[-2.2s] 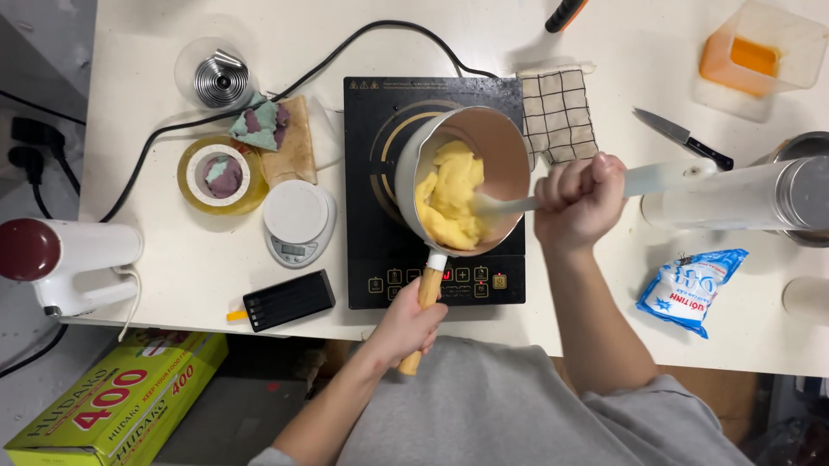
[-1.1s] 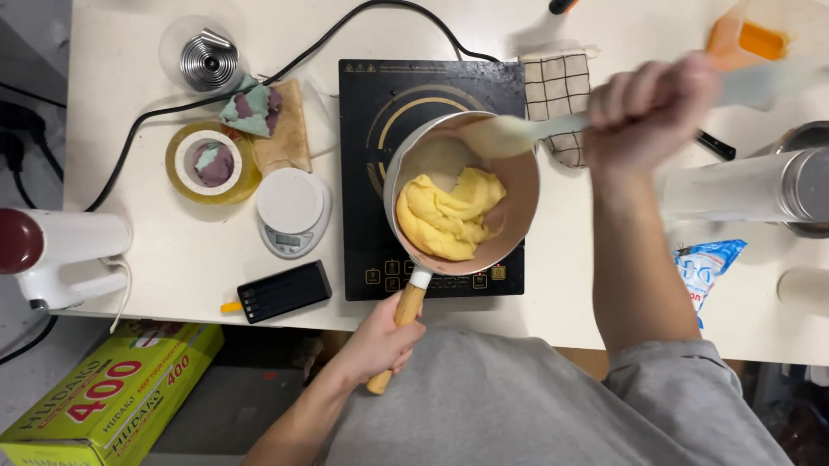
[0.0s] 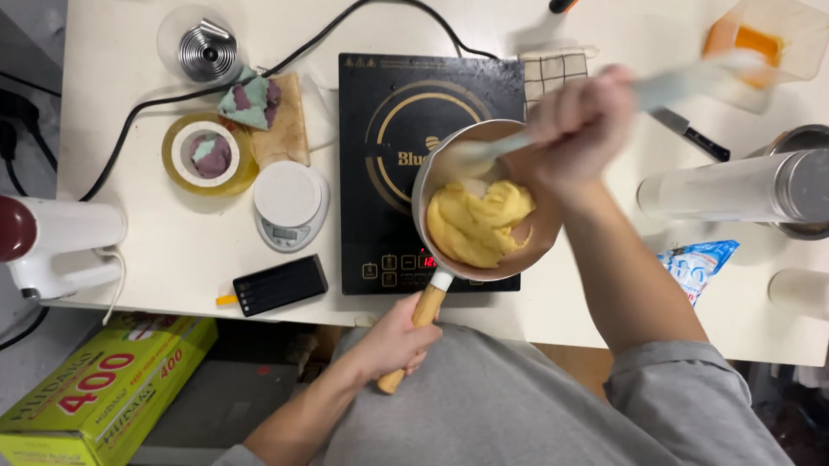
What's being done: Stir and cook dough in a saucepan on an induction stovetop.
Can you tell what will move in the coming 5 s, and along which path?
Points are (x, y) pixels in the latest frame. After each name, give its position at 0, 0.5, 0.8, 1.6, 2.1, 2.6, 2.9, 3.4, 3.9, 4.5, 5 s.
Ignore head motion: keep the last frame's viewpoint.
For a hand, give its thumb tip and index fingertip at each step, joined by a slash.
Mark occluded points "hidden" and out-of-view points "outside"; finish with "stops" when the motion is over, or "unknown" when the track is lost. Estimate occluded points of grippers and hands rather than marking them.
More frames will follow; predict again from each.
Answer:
saucepan with wooden handle: (487, 199) (475, 198) (472, 178) (455, 153) (447, 159) (468, 155) (477, 172) (496, 231) (503, 220) (461, 161) (451, 127)
pale blue silicone spatula: (596, 109) (560, 140) (574, 146) (620, 173) (628, 157) (632, 182) (566, 156) (520, 257) (565, 181) (607, 148) (571, 180)
lump of yellow dough: (477, 223) (464, 225) (463, 208) (429, 184) (436, 173) (440, 175) (448, 184) (459, 223) (466, 203) (442, 171) (432, 156)
left hand: (441, 336)/(436, 322) (433, 333)/(429, 320) (430, 312)/(425, 300) (437, 305)/(429, 293) (431, 299)/(426, 289) (432, 299)/(425, 289) (425, 318)/(419, 306) (429, 347)/(425, 334) (439, 325)/(434, 313) (403, 276)/(399, 265) (373, 268)/(363, 229)
right hand: (604, 76)/(592, 120) (572, 115)/(549, 153) (563, 130)/(570, 163) (736, 142)/(683, 185) (663, 127)/(635, 165) (704, 151)/(662, 182) (577, 121)/(572, 139) (513, 265)/(513, 275) (599, 144)/(588, 161) (652, 110)/(621, 147) (642, 187)/(600, 191)

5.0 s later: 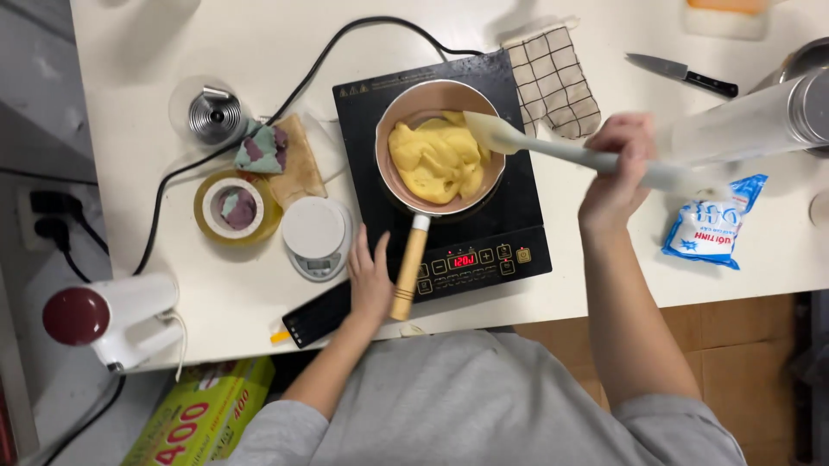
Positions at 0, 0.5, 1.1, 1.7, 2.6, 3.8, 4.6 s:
pale blue silicone spatula: (576, 154) (562, 177) (502, 215) (533, 196) (530, 181) (505, 194) (577, 160)
lump of yellow dough: (438, 158) (439, 156) (444, 156) (453, 162) (462, 153) (447, 139) (448, 140)
left hand: (401, 271)/(385, 236) (443, 264)/(393, 214) (435, 264)/(391, 218) (439, 266)/(388, 216) (423, 261)/(390, 213) (409, 265)/(386, 217) (410, 265)/(383, 217)
right hand: (648, 148)/(607, 159) (581, 177)/(574, 171) (498, 228)/(503, 225) (521, 215)/(532, 220) (518, 190)/(533, 197) (501, 209)/(516, 215) (567, 156)/(574, 175)

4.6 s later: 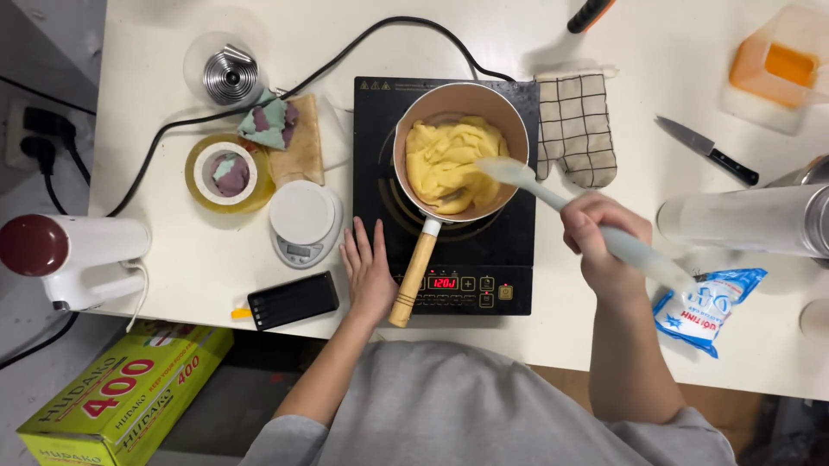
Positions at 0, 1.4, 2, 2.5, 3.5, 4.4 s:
saucepan with wooden handle: (461, 153) (492, 172) (486, 179) (483, 204) (528, 205) (520, 201)
pale blue silicone spatula: (580, 217) (530, 238) (601, 251) (585, 223) (577, 187) (599, 166)
lump of yellow dough: (455, 163) (465, 189) (465, 200) (461, 214) (475, 203) (477, 199)
left hand: (391, 273)/(375, 219) (469, 277)/(463, 282) (465, 279)/(461, 276) (429, 290)/(429, 276) (463, 299)/(459, 308) (462, 298)/(453, 312)
right hand: (571, 212)/(573, 232) (516, 244)/(522, 253) (576, 235)/(570, 259) (556, 216)/(573, 241) (579, 177)/(583, 173) (594, 160)/(594, 176)

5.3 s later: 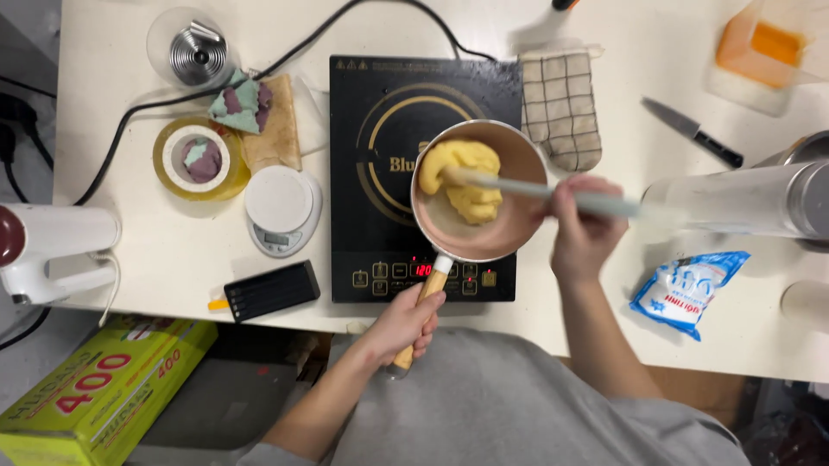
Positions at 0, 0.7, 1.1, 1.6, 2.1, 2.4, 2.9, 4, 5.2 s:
saucepan with wooden handle: (479, 190) (462, 187) (462, 174) (453, 162) (457, 167) (460, 169) (465, 181) (467, 175) (440, 171)
pale blue silicone spatula: (560, 197) (565, 258) (550, 219) (529, 225) (590, 147) (566, 172) (559, 175) (562, 206) (470, 238)
lump of yellow dough: (464, 179) (457, 189) (457, 180) (442, 163) (449, 169) (447, 171) (449, 170) (459, 169) (416, 177)
left hand: (443, 299)/(439, 308) (389, 262)/(367, 259) (384, 246)/(360, 240) (386, 246)/(365, 245) (387, 250)/(365, 249) (394, 254)/(372, 252) (400, 266)/(377, 264) (415, 310)/(401, 270) (418, 287)/(412, 292)
right hand: (562, 191)/(574, 188) (580, 262)/(563, 265) (567, 222)/(555, 226) (541, 236)/(534, 238) (583, 136)/(584, 146) (595, 131)/(590, 155) (579, 152)/(579, 164) (593, 194)/(590, 202) (466, 275)/(476, 263)

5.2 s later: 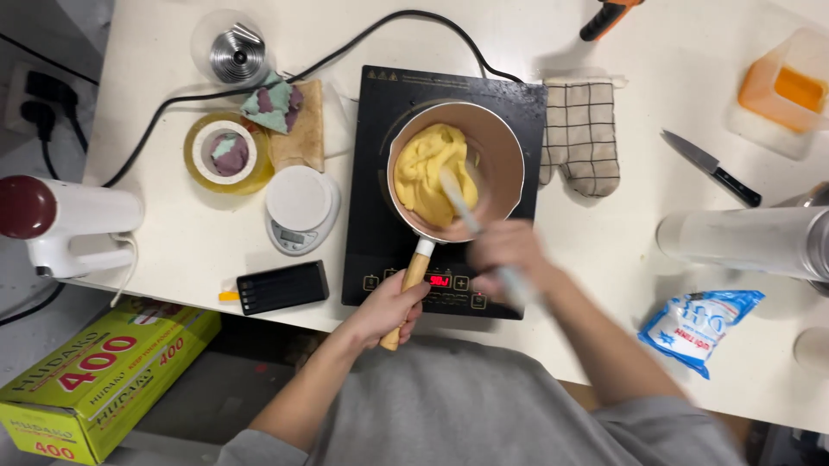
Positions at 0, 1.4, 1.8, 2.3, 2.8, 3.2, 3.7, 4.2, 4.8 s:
saucepan with wooden handle: (456, 172) (449, 168) (468, 192) (453, 164) (457, 154) (443, 149) (447, 161) (448, 161) (455, 157)
pale blue silicone spatula: (482, 238) (562, 175) (537, 170) (570, 186) (565, 176) (507, 205) (540, 159) (508, 172) (549, 215)
lump of yellow dough: (434, 175) (427, 164) (439, 193) (441, 185) (444, 186) (417, 152) (441, 143) (422, 180) (442, 186)
left hand: (427, 285)/(420, 290) (399, 257)/(407, 275) (385, 247)/(389, 253) (361, 224)/(354, 216) (372, 220)/(358, 211) (360, 214)/(355, 200) (364, 221)/(359, 204) (363, 216)/(347, 229) (369, 216)/(350, 223)
right hand: (476, 274)/(486, 264) (584, 193)/(594, 203) (551, 183)/(548, 172) (637, 216)/(606, 183) (589, 179)/(580, 175) (504, 205)/(498, 210) (560, 185)/(554, 167) (539, 197)/(525, 185) (560, 216)/(572, 219)

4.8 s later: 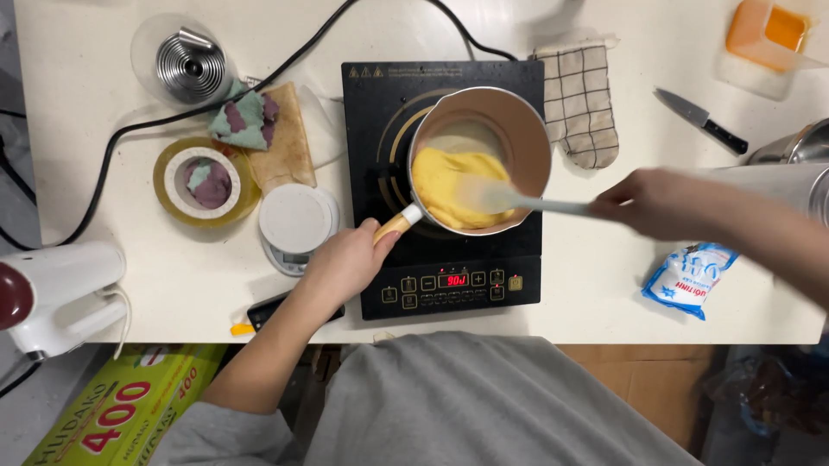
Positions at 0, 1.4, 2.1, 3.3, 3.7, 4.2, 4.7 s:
pale blue silicone spatula: (576, 208) (611, 186) (536, 216) (538, 204) (599, 218) (565, 220) (580, 197)
lump of yellow dough: (460, 186) (473, 160) (470, 168) stops
left hand: (395, 234)/(372, 241) (401, 238)/(378, 242) (400, 235)/(378, 240) (403, 234)/(379, 241) (410, 249)/(391, 252) (410, 252)/(393, 252) (408, 245)/(392, 244)
right hand: (592, 212)/(597, 209) (658, 226)/(644, 188) (580, 227)/(534, 211) (580, 216)/(547, 204) (617, 238)/(616, 234) (598, 263)/(578, 217) (633, 237)/(591, 200)

